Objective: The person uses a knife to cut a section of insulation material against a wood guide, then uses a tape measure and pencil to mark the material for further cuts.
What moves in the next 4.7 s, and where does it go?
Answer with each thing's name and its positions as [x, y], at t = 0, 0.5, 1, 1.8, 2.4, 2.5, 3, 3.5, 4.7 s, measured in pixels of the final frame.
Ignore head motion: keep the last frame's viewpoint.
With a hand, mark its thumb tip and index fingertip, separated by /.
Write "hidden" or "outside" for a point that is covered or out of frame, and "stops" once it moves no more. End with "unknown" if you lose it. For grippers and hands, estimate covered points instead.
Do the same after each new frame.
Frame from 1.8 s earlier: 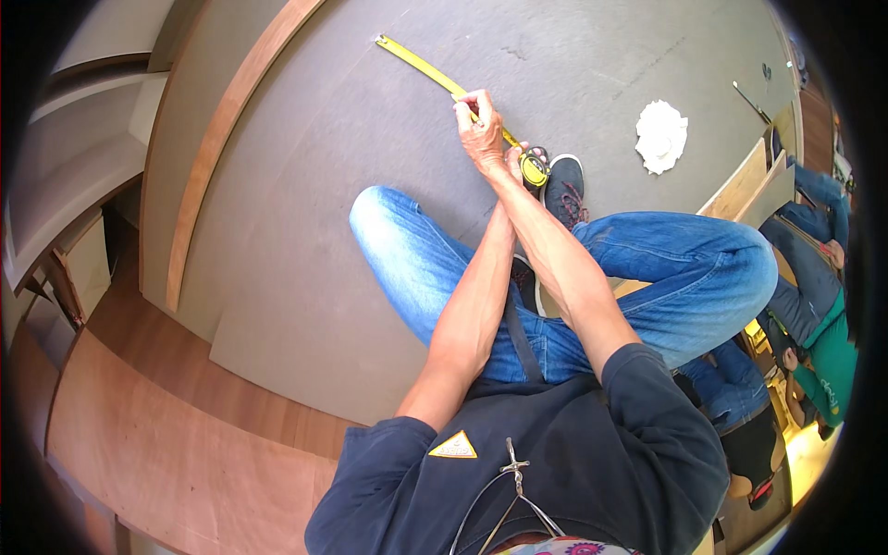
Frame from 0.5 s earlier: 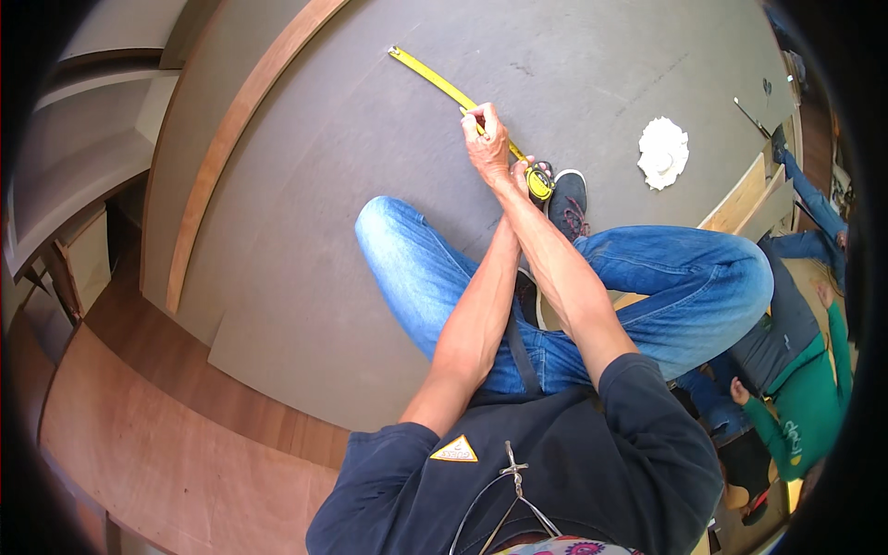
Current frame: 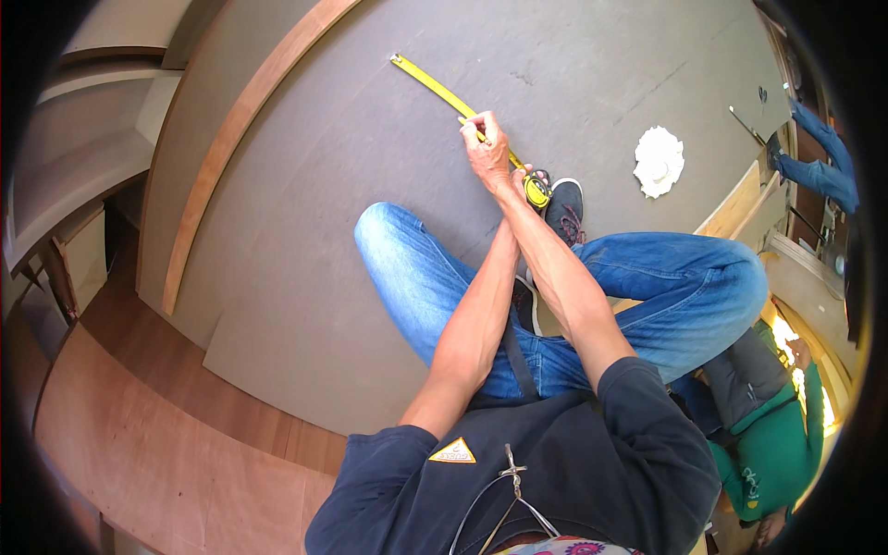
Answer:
yellow and black tape measure: [537, 189] [536, 188] [520, 173] [534, 186] [516, 206] [463, 216] [183, 314] [639, 76] [508, 21]
yellow pencil: [475, 130] [487, 147] [480, 148] [773, 230] [737, 157] [729, 147] [694, 110] [702, 89] outside
left hand: [520, 167]/[526, 166] [520, 164]/[525, 161] [498, 136]/[503, 131] [529, 168]/[535, 169] [506, 186]/[506, 176] [433, 201]/[444, 191] [97, 334]/[105, 268] [630, 33]/[632, 41] outside
right hand: [468, 122]/[472, 122] [479, 137]/[482, 136] [470, 136]/[470, 123] [768, 211]/[766, 192] [727, 145]/[724, 126] [720, 136]/[715, 120] [699, 101]/[689, 85] [697, 84]/[697, 72] outside

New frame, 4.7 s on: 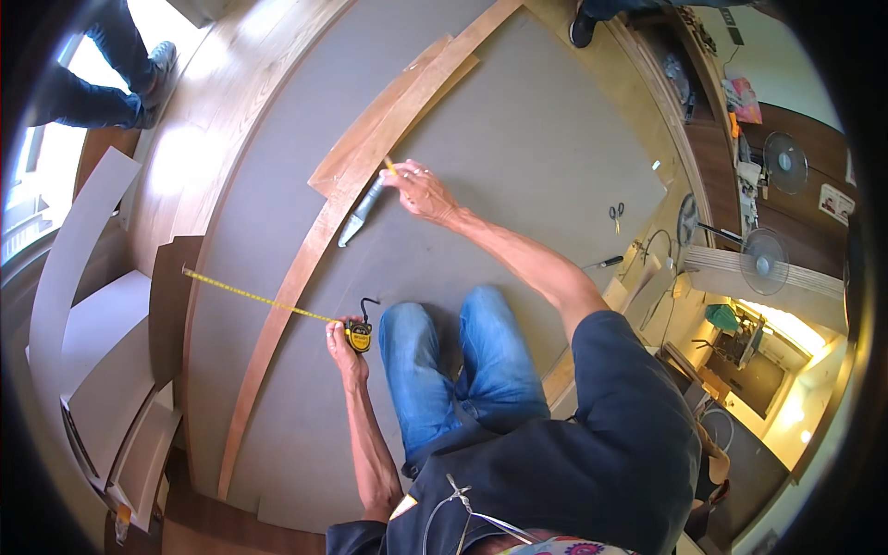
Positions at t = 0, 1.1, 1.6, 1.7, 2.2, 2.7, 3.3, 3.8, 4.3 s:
yellow and black tape measure: [357, 334] [575, 163] [571, 141] [575, 142] [596, 133] stops
yellow pencil: [391, 168] [585, 287] [584, 246] [588, 225] [599, 117] [568, 89] stops
left hand: [339, 321]/[345, 319] [565, 147]/[568, 149] [562, 123]/[568, 126] [564, 124]/[570, 127] [577, 117]/[581, 117] stops
right hand: [405, 191]/[391, 180] [582, 277]/[583, 271] [588, 230]/[579, 223] [605, 206]/[597, 198] [596, 110]/[596, 111] [564, 85]/[561, 82] [572, 87]/[567, 80] [565, 84]/[559, 81] [563, 82]/[557, 80]

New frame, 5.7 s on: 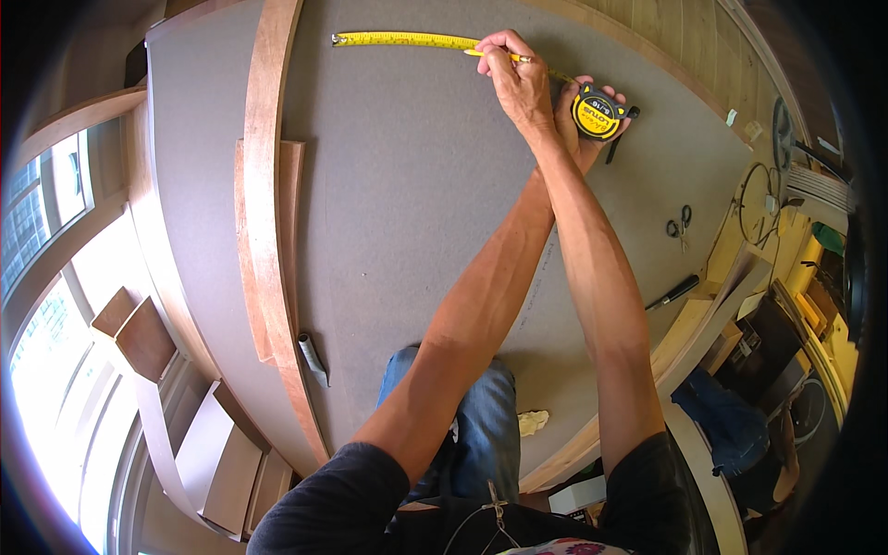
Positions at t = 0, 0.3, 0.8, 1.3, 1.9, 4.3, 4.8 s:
yellow and black tape measure: [597, 114] [596, 114] [596, 114] [597, 113] [597, 118] [354, 463] [329, 455]
yellow pencil: [499, 55] [498, 56] [497, 56] [494, 62] [565, 317] hidden hidden
left hand: [574, 79]/[585, 80] [576, 81]/[588, 82] [578, 82]/[590, 82] [575, 85]/[586, 86] [575, 86]/[585, 87] [349, 450]/[342, 441] [286, 417]/[276, 412]
right hand: [490, 49]/[480, 50] [489, 49]/[481, 53] [488, 49]/[482, 53] [483, 54]/[479, 61] [552, 296]/[548, 288] unknown

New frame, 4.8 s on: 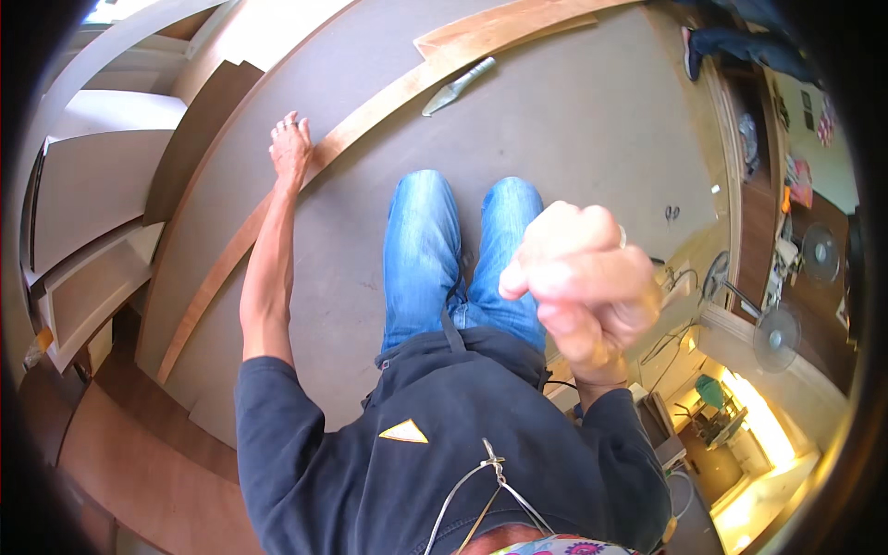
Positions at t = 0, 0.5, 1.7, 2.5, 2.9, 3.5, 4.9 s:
yellow and black tape measure: [324, 165] [323, 111] stops
long wooden strip: [354, 128] [319, 158] [393, 164] [344, 186] [338, 246] [328, 299] [371, 299]
left hand: [307, 121]/[295, 114] [334, 171]/[315, 166] [380, 352]/[373, 347] [410, 350]/[409, 346] [266, 278]/[272, 266] [294, 270]/[286, 277] [328, 303]/[304, 322]
right hand: [541, 269]/[533, 244] [435, 110]/[402, 88] [427, 135]/[412, 117] [444, 97]/[428, 77] [486, 146]/[474, 125] [486, 148]/[468, 126] [481, 199]/[459, 185]

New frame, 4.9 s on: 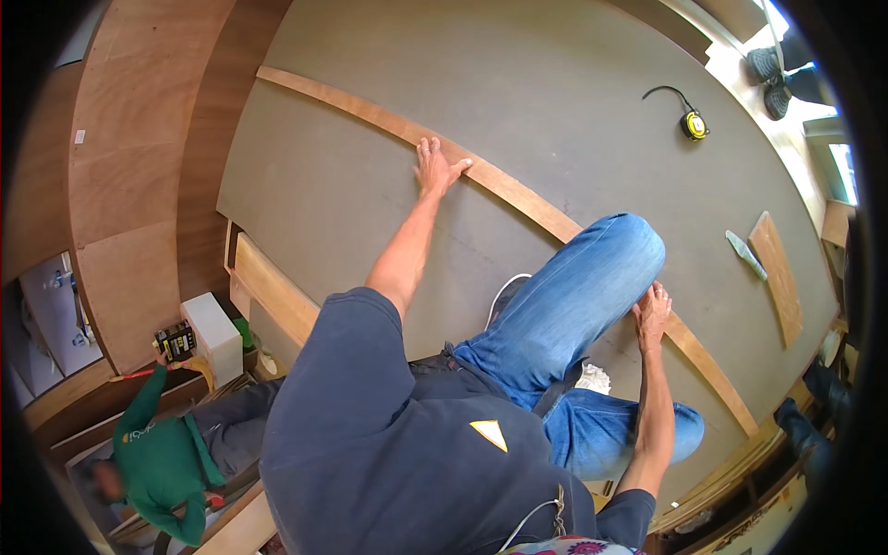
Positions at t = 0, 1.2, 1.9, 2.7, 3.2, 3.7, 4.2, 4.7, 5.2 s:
long wooden strip: [552, 219] [541, 213] [553, 213] [606, 253] [613, 251] [613, 250] [612, 248] [555, 208] [558, 209]
left hand: [471, 163]/[432, 139] [460, 177]/[469, 153] [459, 165]/[463, 142] [437, 153]/[449, 131] [440, 149]/[451, 126] [442, 150]/[453, 126] [442, 152]/[454, 127] [468, 161]/[468, 139] [463, 165]/[470, 140]
right hand: [636, 305]/[646, 279] [645, 310]/[653, 283] [634, 292]/[643, 268] [678, 303]/[678, 342] [682, 300]/[681, 336] [684, 298]/[683, 336] [685, 299]/[684, 337] [690, 304]/[686, 311] [690, 304]/[686, 339]

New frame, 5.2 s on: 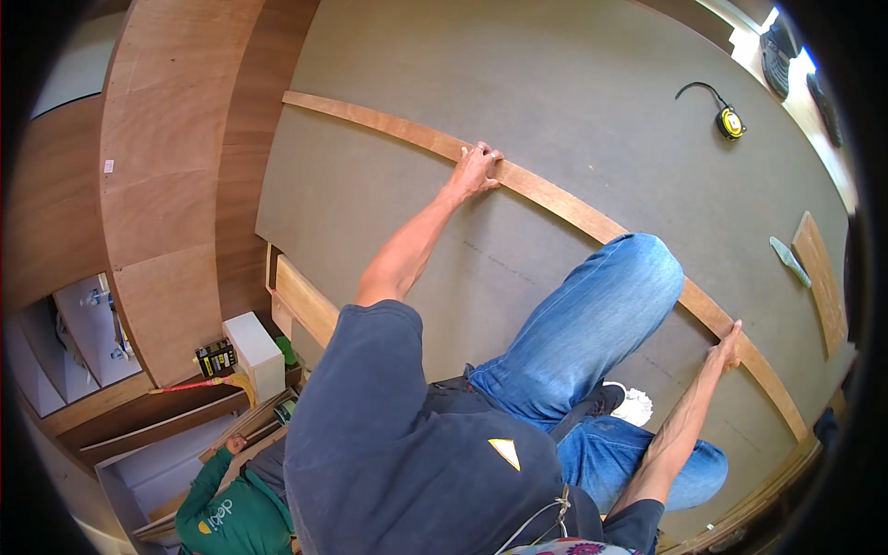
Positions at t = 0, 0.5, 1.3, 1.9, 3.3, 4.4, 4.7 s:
long wooden strip: [597, 225] [597, 227] [579, 220] [595, 236] [572, 215] [586, 228] [599, 229]
left hand: [496, 183]/[500, 156] [492, 184]/[499, 158] [442, 134]/[405, 147] [440, 137]/[409, 143] [444, 135]/[405, 145] [440, 133]/[406, 136] [437, 132]/[405, 135]
right hand: [735, 319]/[731, 357] [733, 322]/[732, 358] [741, 329]/[736, 353] [728, 331]/[730, 346] [738, 326]/[732, 350] [736, 330]/[733, 337] [733, 318]/[741, 358]

